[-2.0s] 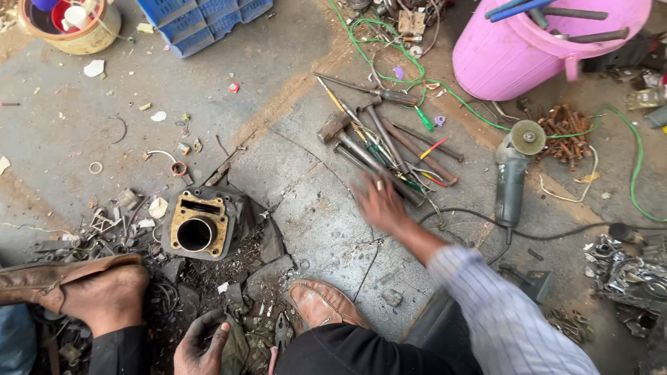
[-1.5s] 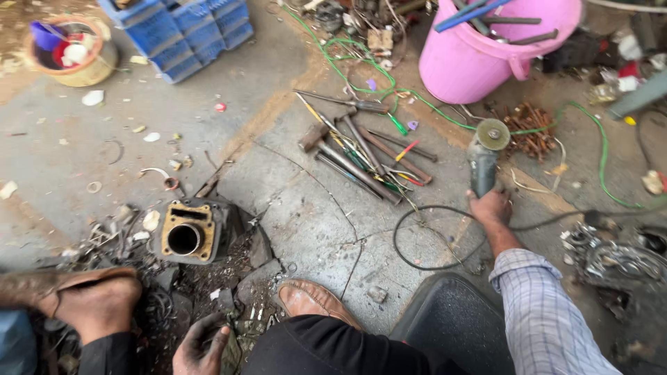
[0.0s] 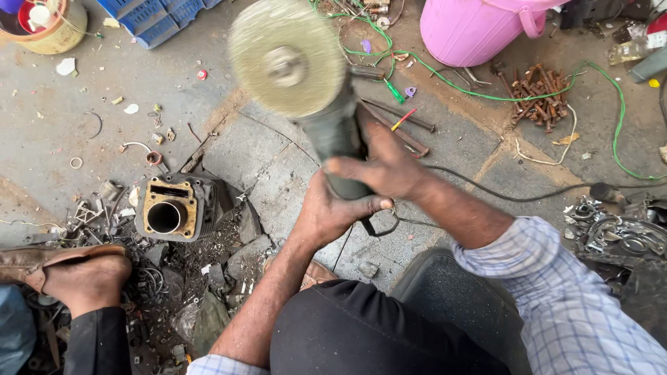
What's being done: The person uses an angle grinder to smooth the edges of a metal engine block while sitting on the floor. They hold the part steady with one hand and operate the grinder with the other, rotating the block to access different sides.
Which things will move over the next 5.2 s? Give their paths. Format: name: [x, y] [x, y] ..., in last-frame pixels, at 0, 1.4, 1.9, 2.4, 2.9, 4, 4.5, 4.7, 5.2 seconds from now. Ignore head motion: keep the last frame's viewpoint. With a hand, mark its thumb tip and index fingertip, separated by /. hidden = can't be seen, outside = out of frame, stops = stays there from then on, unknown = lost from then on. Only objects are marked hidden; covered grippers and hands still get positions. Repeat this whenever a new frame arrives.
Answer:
angle grinder: [318, 104] [215, 113] [186, 124] [176, 158] [252, 166] [288, 164] [276, 162] [279, 156] [288, 167]
metal engine cylinder block: [179, 207] [179, 207] [179, 207] [179, 207] [179, 207] [179, 207] [179, 207] [179, 207] [187, 195]
thin loop of scrap wire: [415, 222] [391, 199] [447, 267] [407, 197] stops
left hand: [385, 204]/[369, 173] [351, 145]/[328, 124] [318, 156]/[291, 135] [299, 191]/[272, 166] [332, 220]/[329, 207] [335, 223]/[330, 215] [301, 222]/[279, 210] [213, 218]/[137, 225] [220, 226]/[147, 203]
right hand: [336, 159]/[337, 98] [392, 195]/[385, 193] [461, 263]/[459, 256] [617, 155]/[629, 153] [325, 159]/[309, 147] [320, 143]/[309, 166] [293, 163]/[304, 167] [293, 164]/[309, 156] [301, 174]/[317, 169]

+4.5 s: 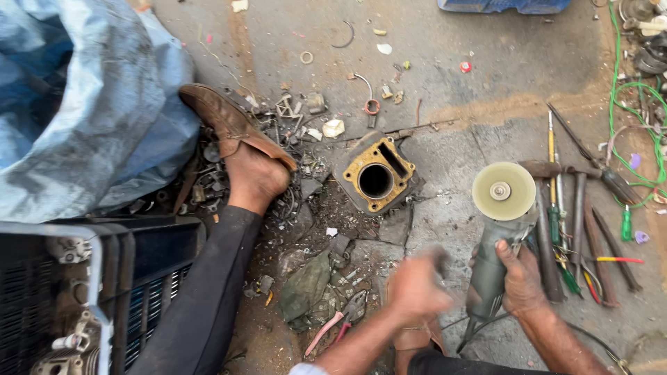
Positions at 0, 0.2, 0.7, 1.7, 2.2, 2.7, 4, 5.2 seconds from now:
angle grinder: [498, 234] [509, 233] [499, 244] [495, 230] [493, 225] [492, 222] [495, 221] [501, 220]
left hand: [465, 298]/[440, 259] [393, 225]/[334, 179] [380, 228]/[342, 157] [384, 232]/[355, 154] [388, 229]/[356, 154] [388, 229]/[357, 153] [391, 229]/[359, 152] [394, 226]/[361, 151]
right hand: [502, 241]/[487, 239] [504, 243]/[502, 235] [492, 251]/[492, 248] [480, 242]/[501, 226] [475, 234]/[506, 221] [474, 233]/[506, 219] [474, 233]/[512, 216] [479, 233]/[523, 214]

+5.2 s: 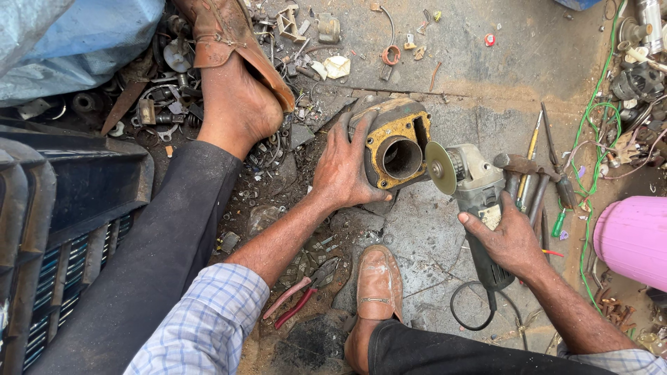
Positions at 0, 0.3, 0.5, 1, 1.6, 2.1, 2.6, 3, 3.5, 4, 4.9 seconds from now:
angle grinder: [479, 205] [482, 208] [483, 208] [487, 204] [489, 198] [490, 198] [493, 198] [492, 199] [492, 201] [496, 198] [501, 198]
right hand: [462, 217]/[495, 202] [465, 220]/[500, 201] [466, 220]/[508, 199] [469, 219]/[518, 194] [472, 215]/[522, 190] [471, 214]/[517, 187] [473, 213]/[516, 187] [471, 214]/[507, 190] [473, 216]/[504, 194] [475, 213]/[511, 193] [480, 213]/[526, 188]

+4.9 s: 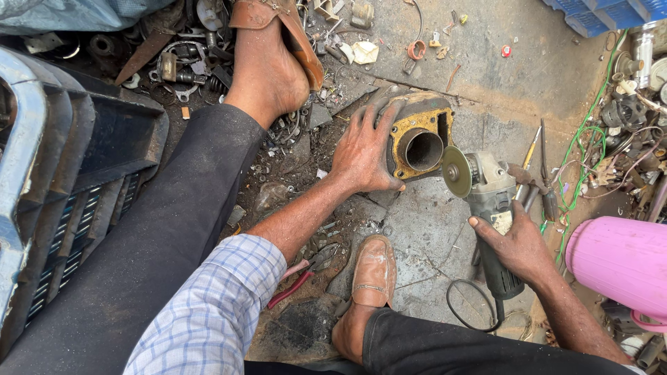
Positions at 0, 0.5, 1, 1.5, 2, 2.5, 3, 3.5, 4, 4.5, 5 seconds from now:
right hand: [473, 222]/[513, 205] [476, 221]/[506, 207] [475, 216]/[511, 198] [476, 214]/[516, 195] [479, 215]/[517, 197] [478, 214]/[520, 194] [480, 221]/[518, 200] [482, 224]/[520, 206] [481, 222]/[511, 208] stops

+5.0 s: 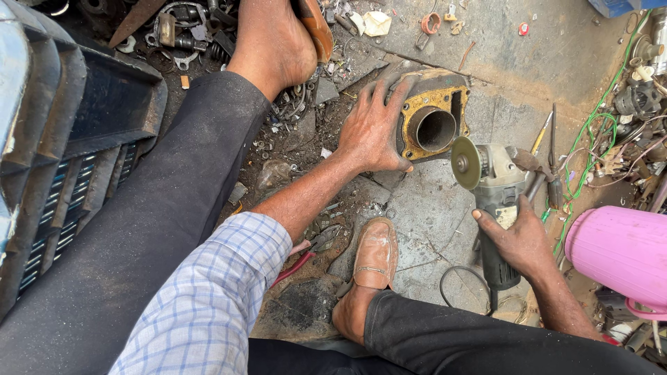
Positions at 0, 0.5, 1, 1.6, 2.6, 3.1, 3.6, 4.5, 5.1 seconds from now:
angle grinder: [497, 203] [498, 206] [496, 207] [497, 204] [496, 198] [495, 198] [500, 196] [501, 186] [499, 186]
right hand: [476, 215]/[511, 199] [477, 218]/[506, 202] [476, 219]/[505, 205] [475, 214]/[504, 198] [476, 210]/[507, 196] [476, 208]/[508, 196] [479, 205]/[506, 190] [481, 197]/[511, 181] [477, 199]/[511, 183]

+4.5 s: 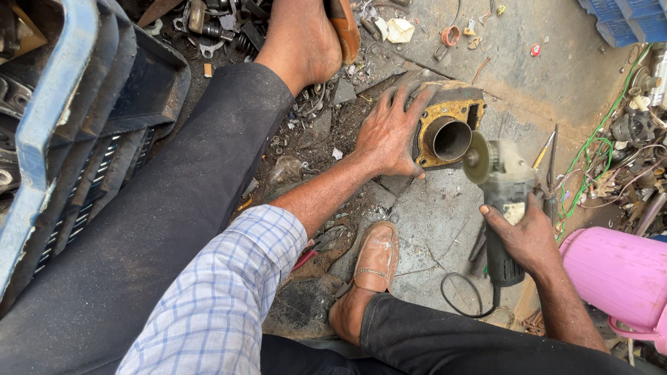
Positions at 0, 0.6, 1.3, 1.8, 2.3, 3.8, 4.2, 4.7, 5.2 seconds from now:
angle grinder: [504, 201] [502, 201] [506, 247] [511, 245] [509, 240] [486, 246] stops
metal engine cylinder block: [447, 127] [447, 123] [440, 120] [432, 152] [434, 154] [441, 139] [428, 136] [438, 125] [429, 142]
left hand: [416, 179]/[431, 85] [417, 177]/[431, 81] [413, 174]/[424, 79] [425, 200]/[403, 119] [446, 206]/[391, 160] [465, 161]/[395, 134] [439, 146]/[383, 123] [429, 144]/[424, 68] [447, 151]/[392, 106]
right hand: [484, 210]/[513, 196] [480, 211]/[513, 199] [493, 259]/[510, 247] [508, 249]/[503, 236] [513, 245]/[496, 237] [494, 248]/[477, 242] stops

